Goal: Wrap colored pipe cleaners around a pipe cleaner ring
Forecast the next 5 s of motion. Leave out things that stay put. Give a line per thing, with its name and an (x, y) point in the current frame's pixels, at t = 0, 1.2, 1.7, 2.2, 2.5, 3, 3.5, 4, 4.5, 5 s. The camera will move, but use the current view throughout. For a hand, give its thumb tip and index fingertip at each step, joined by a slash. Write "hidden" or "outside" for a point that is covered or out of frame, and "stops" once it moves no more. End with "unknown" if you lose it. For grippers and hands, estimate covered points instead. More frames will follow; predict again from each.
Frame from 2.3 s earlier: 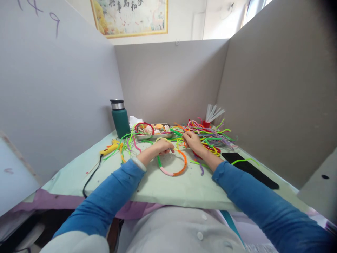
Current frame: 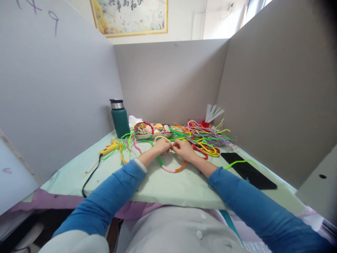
multicolored pipe cleaner ring: (172, 160) (174, 155) (171, 140) (167, 135) (173, 151) (173, 156) (174, 158) stops
pale yellow pipe cleaner: (161, 137) (166, 138) (168, 146) (168, 155) (163, 155) (164, 153) (161, 156) stops
left hand: (170, 146)/(171, 151) (172, 142)/(173, 143) (170, 137)/(170, 138) (172, 135)/(170, 137) (170, 144)/(171, 145) (172, 146)/(171, 146) (173, 147)/(172, 149) (174, 148)/(171, 151) (174, 148)/(171, 151) (175, 148)/(174, 150)
right hand: (174, 147)/(174, 148) (176, 141)/(177, 145) (183, 134)/(181, 138) (178, 138)/(176, 142) (181, 135)/(177, 141) (174, 145)/(174, 145) stops

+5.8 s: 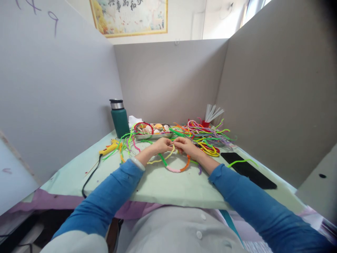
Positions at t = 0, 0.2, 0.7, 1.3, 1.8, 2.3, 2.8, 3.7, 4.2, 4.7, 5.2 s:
pale yellow pipe cleaner: (164, 159) (166, 157) (166, 146) (163, 137) (161, 141) (161, 140) (161, 138) (158, 138) stops
left hand: (176, 150)/(172, 150) (178, 150)/(173, 150) (176, 138)/(175, 150) (172, 133)/(176, 150) (177, 145)/(174, 151) (178, 144)/(175, 150) (177, 143)/(174, 151) (176, 144)/(174, 151) (176, 144)/(174, 151) (173, 145)/(173, 150) (172, 145)/(172, 149)

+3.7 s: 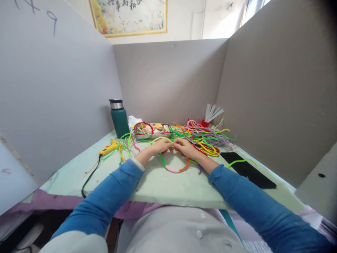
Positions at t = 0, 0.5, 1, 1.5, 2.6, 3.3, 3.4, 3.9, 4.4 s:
pale yellow pipe cleaner: (158, 138) (157, 138) (157, 138) (157, 137) (159, 135) (164, 136) (165, 137) (168, 145) (168, 147)
left hand: (176, 144)/(173, 151) (175, 144)/(173, 151) (173, 145)/(172, 150) (172, 144)/(172, 149) (172, 144)/(172, 146) (173, 145)/(175, 142) (173, 144)/(175, 143) (172, 143)/(173, 145) (175, 144)/(171, 149)

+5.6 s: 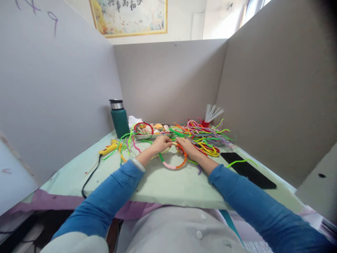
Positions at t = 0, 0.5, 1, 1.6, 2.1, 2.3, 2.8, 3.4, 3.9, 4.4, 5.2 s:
pale yellow pipe cleaner: (166, 150) (165, 151) (163, 154) (162, 156) (161, 156) (161, 156) (165, 155) (165, 153) (164, 150) (164, 146) (159, 137)
right hand: (176, 138)/(176, 145) (172, 144)/(175, 149) (171, 144)/(171, 150) (171, 146)/(172, 150) (171, 145)/(170, 147) (172, 144)/(170, 147) (173, 144)/(173, 149) stops

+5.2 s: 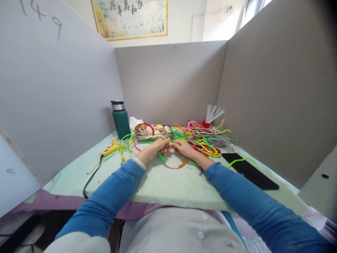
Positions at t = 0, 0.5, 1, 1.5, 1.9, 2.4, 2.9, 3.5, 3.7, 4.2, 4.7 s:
pale yellow pipe cleaner: (161, 137) (162, 138) (163, 138) (162, 138) (166, 136) (168, 142) (169, 148) (166, 153) stops
left hand: (172, 139)/(172, 149) (176, 148)/(171, 152) (174, 147)/(171, 151) unknown

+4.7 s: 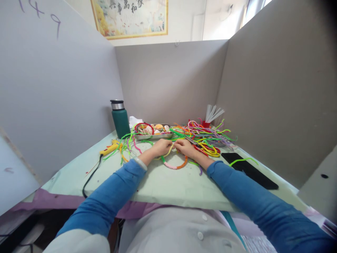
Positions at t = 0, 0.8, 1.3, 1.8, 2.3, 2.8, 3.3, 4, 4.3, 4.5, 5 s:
pale yellow pipe cleaner: (168, 153) (167, 148) (163, 139) (163, 137) (164, 137) (163, 135) (165, 135) (167, 139) stops
left hand: (175, 148)/(172, 149) (177, 145)/(173, 151) (174, 139)/(174, 151) (176, 143)/(172, 149) (174, 144)/(172, 147) (172, 143)/(170, 149) (173, 141)/(174, 142) stops

